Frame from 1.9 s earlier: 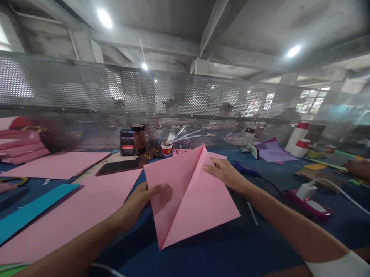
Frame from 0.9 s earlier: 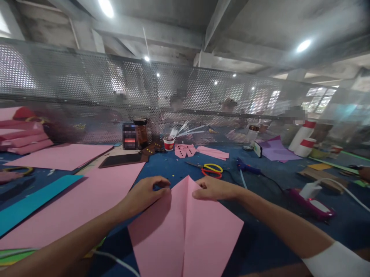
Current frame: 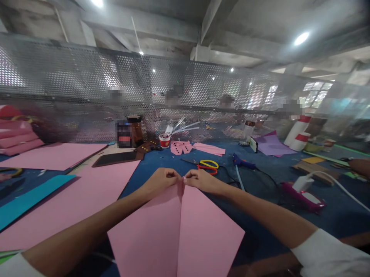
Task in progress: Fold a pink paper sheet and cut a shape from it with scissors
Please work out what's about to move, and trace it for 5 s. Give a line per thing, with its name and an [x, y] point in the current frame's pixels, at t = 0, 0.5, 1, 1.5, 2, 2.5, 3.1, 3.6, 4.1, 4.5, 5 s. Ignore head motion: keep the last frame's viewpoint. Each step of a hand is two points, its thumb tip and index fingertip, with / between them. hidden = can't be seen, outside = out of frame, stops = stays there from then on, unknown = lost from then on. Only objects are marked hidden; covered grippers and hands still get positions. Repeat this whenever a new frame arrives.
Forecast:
pink paper sheet with diagonal fold: [180, 233] [182, 237] [183, 240] [180, 242] [181, 241] [180, 243] [171, 232] [165, 230] [176, 227] [180, 227] [181, 227]
left hand: [181, 179]/[182, 182] [183, 182]/[183, 185] [183, 184]/[184, 187] [183, 186]/[183, 189] [184, 185]/[184, 188] [185, 186]/[182, 189] [174, 174]/[171, 178] [174, 175]/[170, 178] [172, 180]/[175, 176] [171, 197]/[179, 189] [174, 199]/[181, 187]
right hand: [184, 182]/[185, 183] [187, 182]/[186, 184] [189, 184]/[188, 185] [190, 186]/[188, 185] [190, 186]/[188, 185] [190, 186]/[188, 185] [195, 165]/[191, 185] [193, 172]/[184, 185] [197, 186]/[193, 184] [198, 189]/[195, 187] [197, 186]/[195, 182]

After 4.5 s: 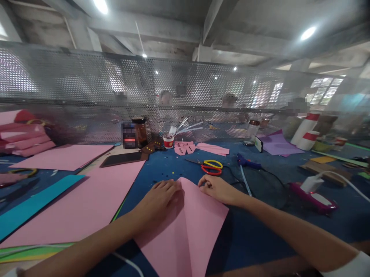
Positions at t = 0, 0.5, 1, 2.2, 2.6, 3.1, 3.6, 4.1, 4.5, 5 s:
pink paper sheet with diagonal fold: [185, 226] [186, 226] [186, 228] [186, 230] [186, 230] [186, 228] [185, 229] [185, 230] [185, 230] [184, 235]
left hand: [176, 196]/[184, 189] [178, 199]/[185, 187] [177, 199]/[185, 183] [176, 200]/[185, 188] [176, 200]/[185, 188] [177, 200]/[185, 187] [177, 200]/[185, 186] [177, 200]/[185, 185] [178, 198]/[184, 185] [175, 177]/[175, 173]
right hand: [202, 189]/[200, 187] [201, 186]/[199, 182] [200, 189]/[199, 183] [197, 186]/[196, 180] [197, 185]/[197, 180] [195, 182]/[196, 177] [190, 181]/[189, 175] [191, 181]/[189, 177] [184, 179]/[186, 179] [181, 179]/[180, 175]

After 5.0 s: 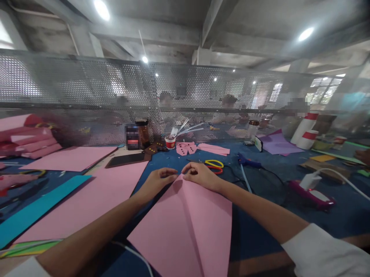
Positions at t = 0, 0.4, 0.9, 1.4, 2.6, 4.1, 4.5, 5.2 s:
pink paper sheet with diagonal fold: [188, 229] [187, 233] [188, 234] [188, 234] [187, 236] [182, 226] stops
left hand: [178, 175]/[178, 172] [178, 176]/[178, 176] [179, 178]/[178, 178] [177, 181]/[179, 182] [176, 183]/[178, 184] [180, 187]/[183, 183] stops
right hand: [184, 177]/[183, 174] [183, 178]/[181, 174] [181, 178]/[181, 177] [182, 180]/[181, 180] [182, 181]/[181, 181] [187, 180]/[191, 184] stops

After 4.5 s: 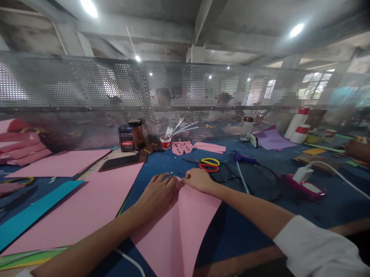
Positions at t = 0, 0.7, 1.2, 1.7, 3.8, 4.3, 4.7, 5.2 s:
pink paper sheet with diagonal fold: [178, 225] [179, 226] [178, 226] [178, 226] [185, 203] [196, 200] [195, 212] [195, 218]
left hand: [175, 187]/[179, 182] [177, 187]/[180, 182] [176, 187]/[180, 183] [176, 188]/[180, 182] [173, 187]/[176, 184] [185, 199]/[183, 204] [183, 209]/[191, 205] [184, 213]/[190, 210]
right hand: [183, 179]/[187, 182] [184, 179]/[187, 182] [185, 179]/[187, 182] [185, 179]/[187, 183] [185, 159]/[185, 159] [185, 153]/[184, 159] [185, 159]/[185, 158] [188, 157]/[189, 158]

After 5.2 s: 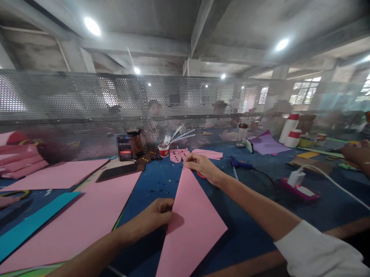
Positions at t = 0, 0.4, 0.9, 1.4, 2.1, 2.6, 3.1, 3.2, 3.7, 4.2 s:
pink paper sheet with diagonal fold: [191, 223] [190, 220] [186, 202] [170, 207] [173, 211] [166, 222] stops
scissors with red and yellow handles: [201, 175] [201, 175] [201, 175] [203, 171] [200, 163] [155, 180] [155, 181] [155, 180] [150, 173] [160, 181]
left hand: [182, 220]/[188, 217] [182, 217]/[184, 217] [175, 203]/[175, 199] [156, 196]/[162, 193] [163, 193]/[165, 191] [172, 187]/[178, 190] [168, 186]/[170, 198] [169, 185]/[170, 198] [160, 180]/[167, 184] [170, 188]/[179, 192]
right hand: [185, 165]/[186, 165] [186, 162]/[187, 165] [196, 151]/[193, 153] [203, 172]/[205, 170] [202, 164]/[205, 164] [171, 186]/[169, 178] [178, 177]/[172, 173] [179, 176]/[172, 172] [177, 180]/[180, 184] [170, 180]/[164, 181]

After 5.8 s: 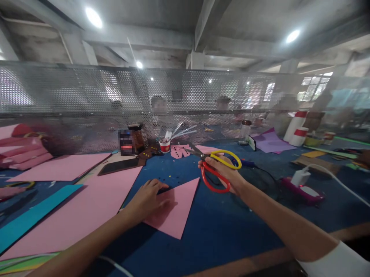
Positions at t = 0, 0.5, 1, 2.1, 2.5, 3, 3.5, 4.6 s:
pink paper sheet with diagonal fold: [176, 208] [174, 205] [177, 179] [165, 196] [165, 196] [165, 196] [165, 196] [178, 188]
scissors with red and yellow handles: [212, 164] [211, 163] [221, 155] [200, 184] [200, 183] [200, 182] [201, 180] [216, 159]
left hand: [169, 200]/[169, 189] [165, 191]/[168, 183] [163, 187]/[167, 186] [200, 192]/[202, 204] [200, 191]/[201, 202] [201, 192]/[201, 203] [202, 192]/[203, 201] [168, 201]/[175, 193]
right hand: [209, 159]/[205, 155] [209, 159]/[205, 151] [219, 150]/[215, 147] [197, 178]/[187, 179] [197, 176]/[190, 176] [199, 175]/[193, 179] [198, 173]/[194, 177] [215, 153]/[211, 158]

